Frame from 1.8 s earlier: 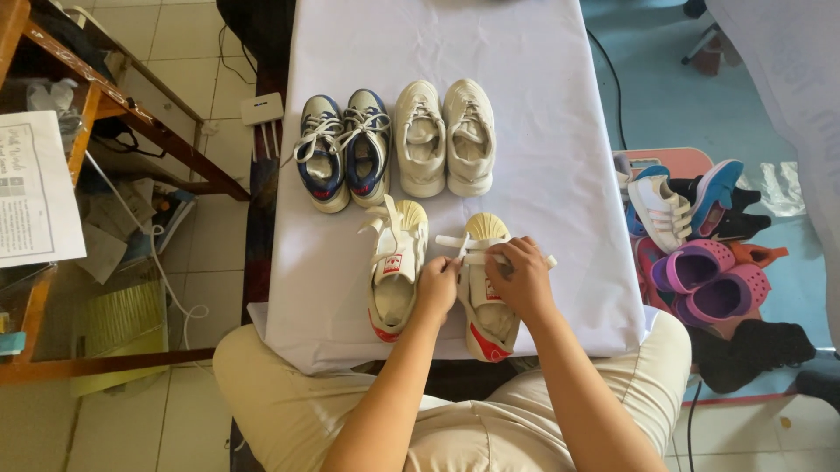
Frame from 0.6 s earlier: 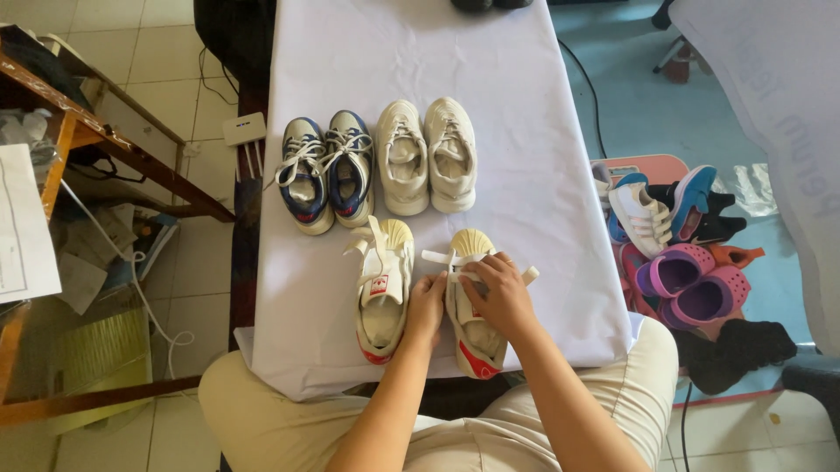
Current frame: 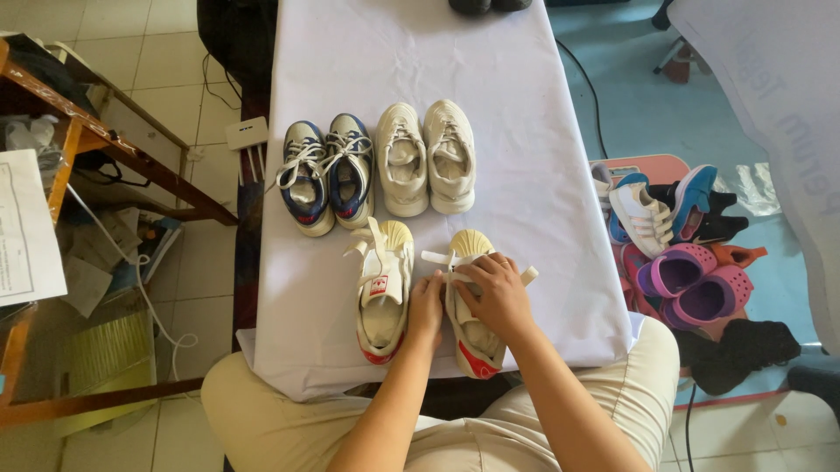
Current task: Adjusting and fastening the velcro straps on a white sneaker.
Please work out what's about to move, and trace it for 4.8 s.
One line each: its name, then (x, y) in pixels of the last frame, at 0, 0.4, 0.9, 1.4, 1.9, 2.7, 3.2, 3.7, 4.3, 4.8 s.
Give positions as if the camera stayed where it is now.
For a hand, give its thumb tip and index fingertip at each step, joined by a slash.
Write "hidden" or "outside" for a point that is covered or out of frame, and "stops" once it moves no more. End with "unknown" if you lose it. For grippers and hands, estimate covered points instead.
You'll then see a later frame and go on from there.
left hand: (442, 267)/(450, 280) (445, 272)/(449, 283) (441, 275)/(447, 285) (452, 267)/(454, 277) (435, 267)/(438, 277) (469, 290)/(452, 297) (458, 295)/(449, 298) (453, 295)/(454, 298) (459, 298)/(456, 294) (447, 288)/(451, 294)
right hand: (455, 284)/(459, 273) (456, 283)/(459, 271) (449, 299)/(461, 299) (462, 299)/(469, 300) (460, 300)/(484, 276) (504, 282)/(520, 305) (510, 283)/(502, 255) (486, 299)/(483, 290) (487, 304)/(481, 294) (477, 303)/(473, 292)

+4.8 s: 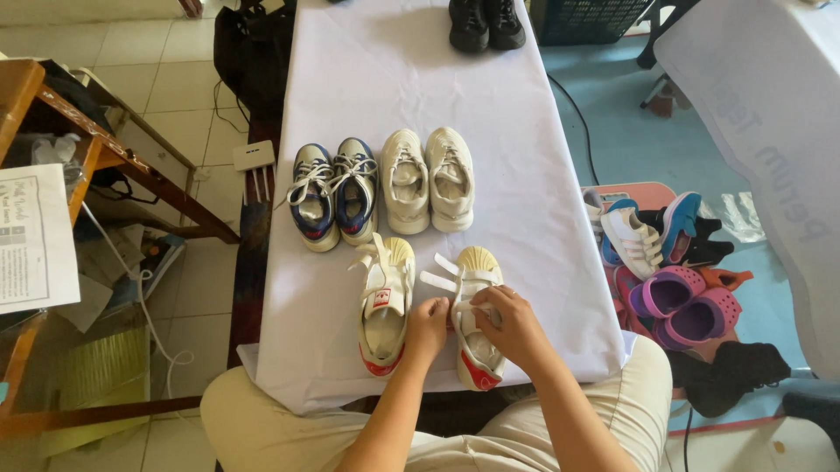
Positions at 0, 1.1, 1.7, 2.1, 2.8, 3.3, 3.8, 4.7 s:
white velcro sneaker with red heel: (478, 316) (479, 308) (476, 306) (476, 307) (475, 306) (474, 307) (477, 311) (488, 283)
left hand: (448, 300)/(451, 307) (438, 289)/(445, 302) (449, 297)/(446, 304) (457, 292)/(452, 299) (431, 293)/(423, 294) (446, 296)/(441, 299) (474, 311)/(448, 315) (481, 340)/(460, 321)
right hand: (477, 313)/(473, 303) (484, 307)/(513, 273) (456, 322)/(471, 318) (462, 321)/(477, 316) (463, 324)/(485, 291) (463, 322)/(486, 294) (481, 306)/(502, 286) (487, 295)/(522, 269)

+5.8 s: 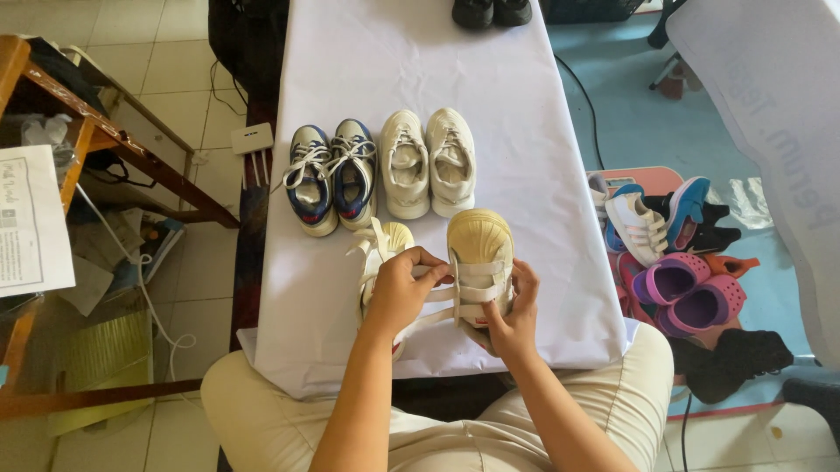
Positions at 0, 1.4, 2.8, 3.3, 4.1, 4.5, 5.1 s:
left hand: (449, 268)/(446, 270) (440, 277)/(435, 269) (447, 283)/(446, 258) (460, 278)/(465, 261) (473, 270)/(476, 265) (470, 271)/(476, 264) (476, 270)/(479, 258)

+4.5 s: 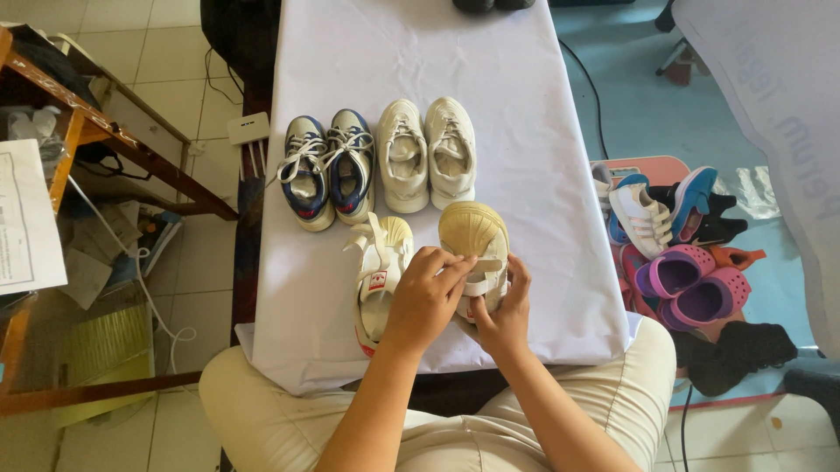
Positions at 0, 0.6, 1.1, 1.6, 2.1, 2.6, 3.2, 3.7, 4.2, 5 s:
left hand: (467, 270)/(473, 263) (473, 268)/(476, 257) (477, 270)/(478, 264) (480, 265)/(473, 267) (470, 271)/(457, 268) (454, 274)/(445, 257) (474, 281)/(447, 233) (471, 290)/(446, 235) (471, 275)/(448, 233) (465, 271)/(457, 260)
right hand: (477, 297)/(512, 255) (472, 298)/(506, 255) (471, 301)/(506, 259) (460, 299)/(503, 261) (462, 306)/(497, 263) (477, 302)/(508, 260) (491, 302)/(518, 261) (488, 303)/(516, 261) (493, 299)/(519, 259) (483, 298)/(511, 254)

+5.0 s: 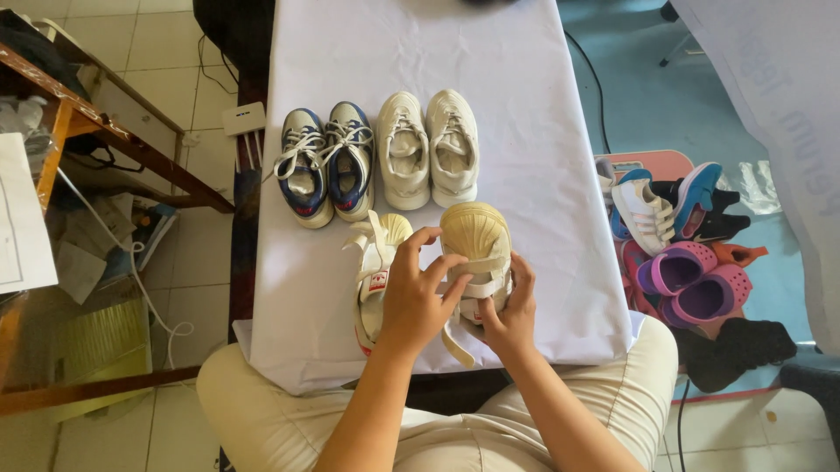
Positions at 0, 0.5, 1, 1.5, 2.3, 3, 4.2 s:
white velcro sneaker with red heel: (478, 270) (478, 270) (478, 270) (474, 274) (481, 269) (473, 272) (467, 297)
left hand: (468, 273)/(460, 261) (484, 271)/(474, 256) (492, 260)/(481, 253) (456, 286)/(437, 268) (450, 292)/(441, 291) (437, 296)/(442, 288) (437, 286)/(439, 280)
right hand: (486, 298)/(514, 253) (484, 302)/(513, 259) (484, 301)/(510, 259) (483, 300)/(510, 257) (486, 290)/(516, 250) (479, 295)/(508, 252) (467, 292)/(489, 277)

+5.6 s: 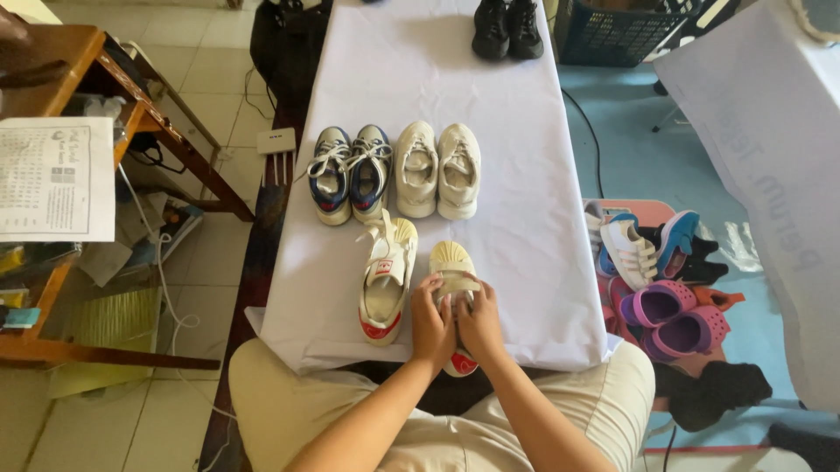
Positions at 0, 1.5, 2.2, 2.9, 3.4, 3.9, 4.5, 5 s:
white velcro sneaker with red heel: (454, 305) (458, 298) (460, 292) stops
left hand: (446, 297)/(442, 285) (448, 292)/(449, 264) (448, 286)/(445, 259) (447, 284)/(438, 259) (449, 279)/(448, 263) (440, 276)/(444, 261) (448, 278)/(449, 261) (448, 280)/(448, 260)
right hand: (459, 298)/(465, 273) (466, 295)/(474, 273) (454, 273)/(459, 268) (466, 267)/(470, 270) (468, 265)/(470, 267) (470, 285)/(471, 279) (486, 255)/(477, 268) (473, 261)/(473, 273)

